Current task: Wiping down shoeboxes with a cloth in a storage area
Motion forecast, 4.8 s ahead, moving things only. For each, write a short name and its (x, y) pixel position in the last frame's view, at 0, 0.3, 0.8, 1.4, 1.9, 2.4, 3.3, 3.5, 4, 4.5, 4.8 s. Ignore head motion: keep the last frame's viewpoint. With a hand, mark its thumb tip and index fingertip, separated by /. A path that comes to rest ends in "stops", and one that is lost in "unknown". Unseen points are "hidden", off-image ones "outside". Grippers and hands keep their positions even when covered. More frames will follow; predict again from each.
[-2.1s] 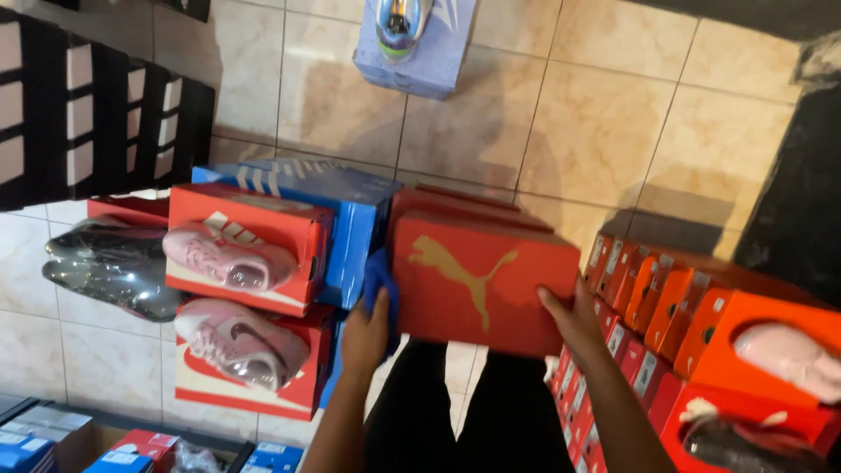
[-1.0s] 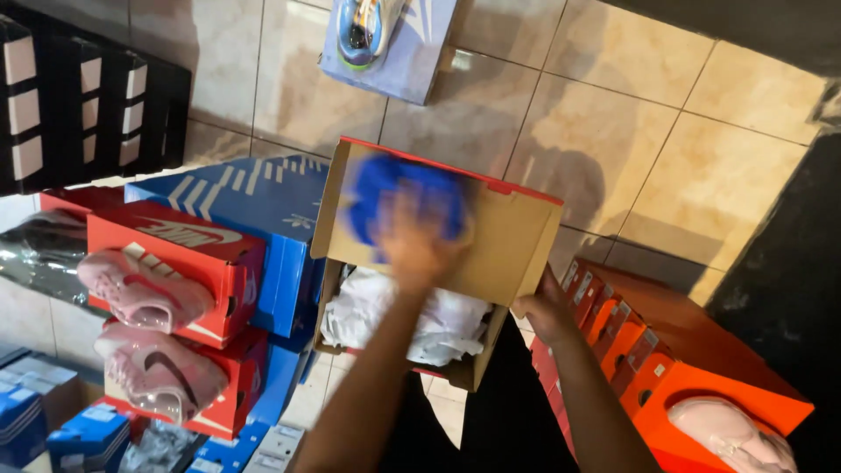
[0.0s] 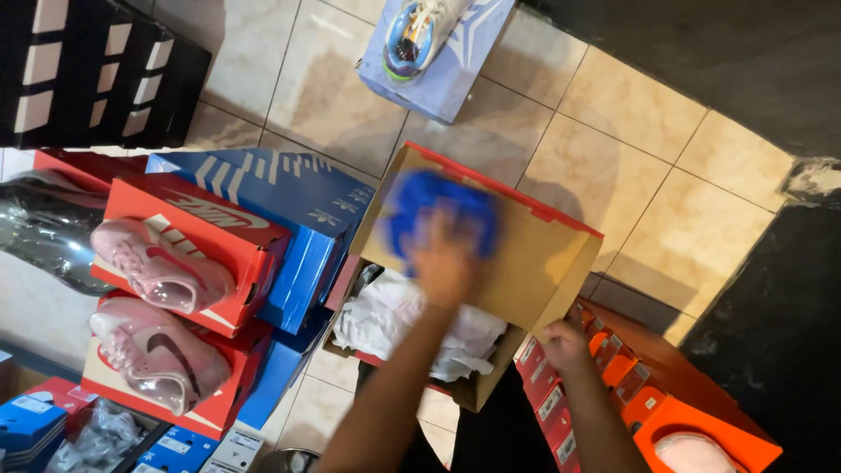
blue cloth: (442, 219) (458, 237) (287, 418) (359, 370) (606, 291) (580, 286) (590, 283) (613, 265) (556, 300) (424, 303) (439, 296)
red Puma shoebox: (460, 282) (463, 279) (435, 338) (431, 329) (657, 264) (633, 278) (626, 289) (635, 285) (631, 275) stops
red Puma shoebox: (432, 269) (432, 269) (432, 269) (432, 269) (432, 269) (432, 269) (432, 269) (432, 269) (432, 269) (431, 268) (454, 283)
left hand: (480, 252)/(480, 228) (469, 261)/(479, 243) (261, 397)/(279, 386) (390, 337)/(372, 327) (624, 256)/(597, 260) (583, 266)/(579, 267) (598, 262)/(583, 257) (603, 244)/(596, 249) (533, 311)/(546, 311) (378, 264)/(357, 247) (396, 277)/(382, 260)
right hand: (548, 337)/(550, 292) (552, 336)/(563, 288) (552, 375)/(542, 343) (510, 344)/(534, 321) (777, 270)/(765, 263) (686, 288)/(692, 278) (666, 308)/(688, 302) (672, 284)/(678, 278) (549, 335)/(576, 297) (428, 327)/(415, 294) (439, 321)/(419, 289)

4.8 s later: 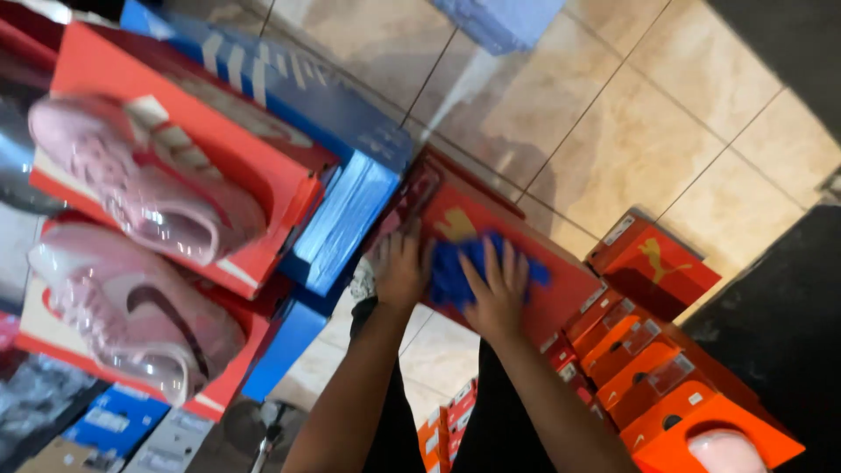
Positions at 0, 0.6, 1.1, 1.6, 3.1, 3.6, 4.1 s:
blue cloth: (478, 271) (460, 196) (452, 192) (494, 215) (437, 237) (458, 240) (544, 236)
red Puma shoebox: (497, 256) (501, 264) (487, 269) (484, 275) (508, 275) (510, 268) (491, 264)
left hand: (431, 244)/(415, 220) (433, 243)/(416, 231) (428, 243)/(412, 226) (426, 245)/(413, 225) (392, 245)/(385, 210) (389, 238)/(395, 210) (428, 227)/(408, 217)
right hand: (472, 299)/(459, 261) (467, 200)/(477, 197) (430, 179)/(443, 180) (483, 204)/(493, 204) (403, 256)/(412, 225) (441, 257)/(452, 225) (498, 241)/(529, 220)

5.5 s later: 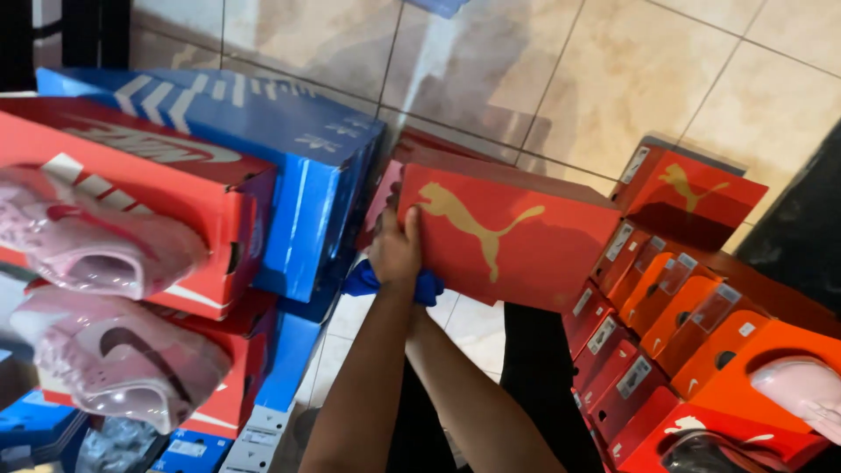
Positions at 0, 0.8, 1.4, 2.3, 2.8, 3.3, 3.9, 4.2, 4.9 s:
blue cloth: (392, 284) (622, 184) (417, 226) (401, 259) (388, 337) (415, 197) (480, 353) (448, 322) (427, 132)
red Puma shoebox: (499, 236) (493, 231) (494, 233) (489, 250) (475, 280) (484, 221) (479, 238) (486, 221) (495, 204)
white tissue paper: hidden hidden hidden hidden hidden (537, 211) (518, 281) (504, 285) (484, 292)
left hand: (415, 213)/(395, 207) (410, 217)/(393, 219) (369, 230)/(373, 207) (384, 249)/(385, 235) (356, 328)/(362, 320) (441, 218)/(419, 198) (500, 293)/(507, 274) (470, 302)/(462, 271) (460, 159)/(457, 128)
right hand: (549, 288)/(538, 291) (629, 188)/(628, 192) (462, 263)/(457, 234) (545, 262)/(570, 237) (563, 277)/(569, 268) (626, 226)/(605, 188) (588, 238)/(604, 203) (596, 204)/(607, 179) (580, 228)/(597, 195)

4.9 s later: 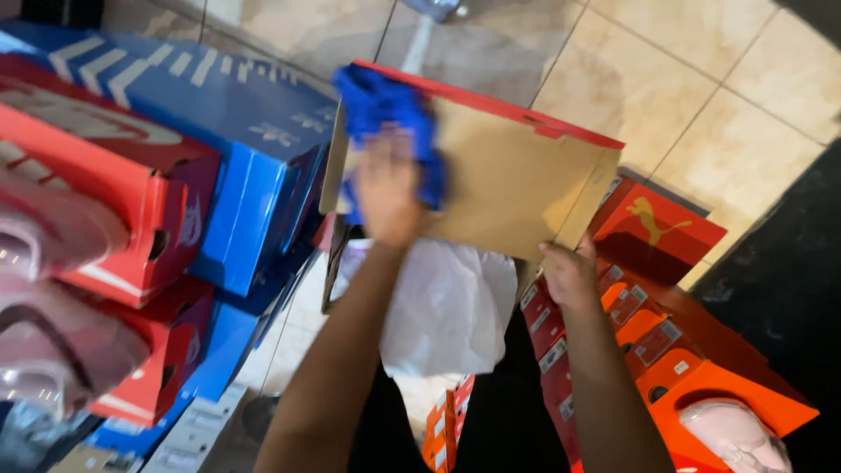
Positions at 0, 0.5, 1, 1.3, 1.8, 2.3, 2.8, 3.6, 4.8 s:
blue cloth: (389, 138) (372, 138) (394, 131) (524, 180) (372, 207) (326, 359) (319, 346) (368, 358) (357, 317)
red Puma shoebox: (460, 217) (450, 217) (455, 220) (452, 209) (467, 212) (454, 248) (456, 242) (431, 266) (442, 278)
white tissue paper: (447, 309) (447, 309) (447, 309) (447, 309) (447, 309) (427, 288) (412, 278) (409, 293) hidden
left hand: (422, 169)/(420, 138) (397, 160)/(393, 129) (415, 159)/(425, 135) (525, 200)/(542, 183) (387, 257)/(397, 230) (350, 340)/(356, 335) (349, 329)/(365, 317) (393, 331)/(388, 321) (378, 278)/(355, 258)
right hand: (539, 250)/(560, 219) (530, 254)/(549, 224) (537, 255)/(556, 226) (530, 254)/(552, 225) (535, 253)/(558, 226) (556, 289)/(588, 252) (554, 298)/(581, 264) (528, 328)/(538, 287) (508, 310)/(533, 270)

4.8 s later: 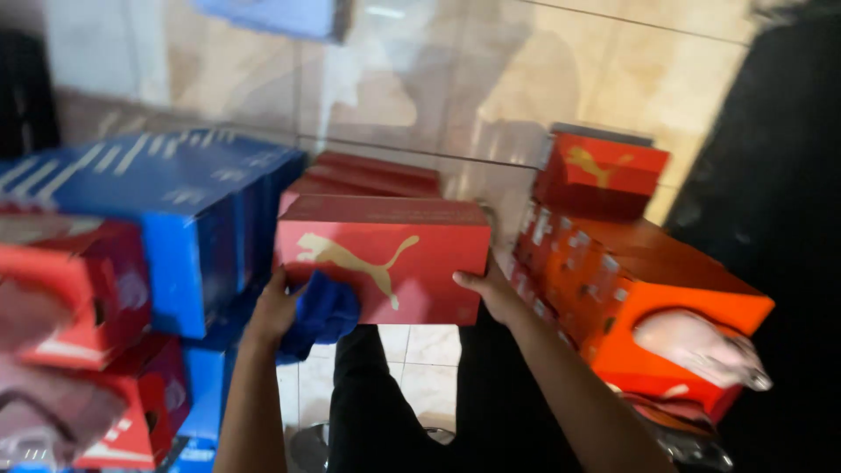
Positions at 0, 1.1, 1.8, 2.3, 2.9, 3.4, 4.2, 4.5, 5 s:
blue cloth: (318, 315) (563, 205) (495, 219) (370, 261) (310, 194) (308, 191) (331, 199) (426, 210) (388, 248)
red Puma shoebox: (384, 263) (619, 176) (620, 164) stops
red Puma shoebox: (361, 188) (361, 188) (361, 188) (361, 188) (353, 220) (361, 242) (365, 232) (359, 227) (370, 223)
left hand: (325, 277)/(308, 266) (564, 175)/(547, 169) (474, 201)/(485, 202) (336, 263)/(327, 243) (325, 255)/(297, 238) (338, 256)/(300, 233) (341, 259)/(301, 237) (338, 257)/(296, 235) (307, 246)/(305, 235)
right hand: (446, 275)/(470, 235) (654, 189)/(674, 191) (560, 168)/(557, 159) (374, 279)/(379, 249) (309, 209)/(304, 178) (301, 202)/(306, 169) (339, 213)/(338, 179) (423, 227)/(427, 198) (377, 281)/(366, 257)

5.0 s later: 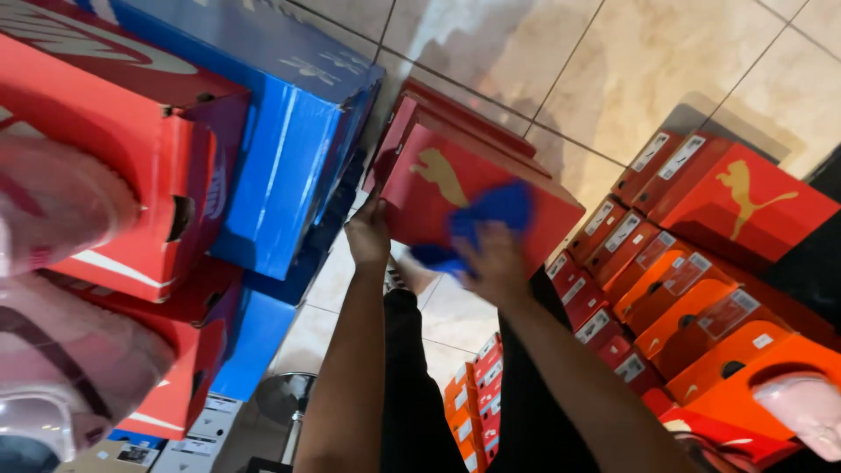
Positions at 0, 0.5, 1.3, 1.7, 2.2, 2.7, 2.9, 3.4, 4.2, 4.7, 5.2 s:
blue cloth: (480, 230) (431, 219) (519, 244) (552, 242) (569, 222) (434, 250) (414, 244) (401, 239) (418, 227) (398, 154) (440, 254)
left hand: (383, 204)/(384, 189) (368, 206)/(375, 198) (387, 198)/(387, 176) (382, 198)/(379, 183) (385, 202)/(383, 186) (390, 196)/(393, 175) (392, 198)/(394, 177) (392, 200)/(393, 176) (425, 253)/(402, 228) (410, 159)/(404, 172) (410, 242)/(419, 243)
right hand: (454, 265)/(452, 235) (416, 254)/(411, 229) (490, 258)/(535, 238) (537, 245)/(549, 237) (559, 227)/(560, 228) (457, 241)/(444, 231) (448, 239)/(433, 233) (397, 229)/(386, 227) (486, 242)/(482, 234) (505, 222)/(560, 169) (522, 217)/(551, 171)

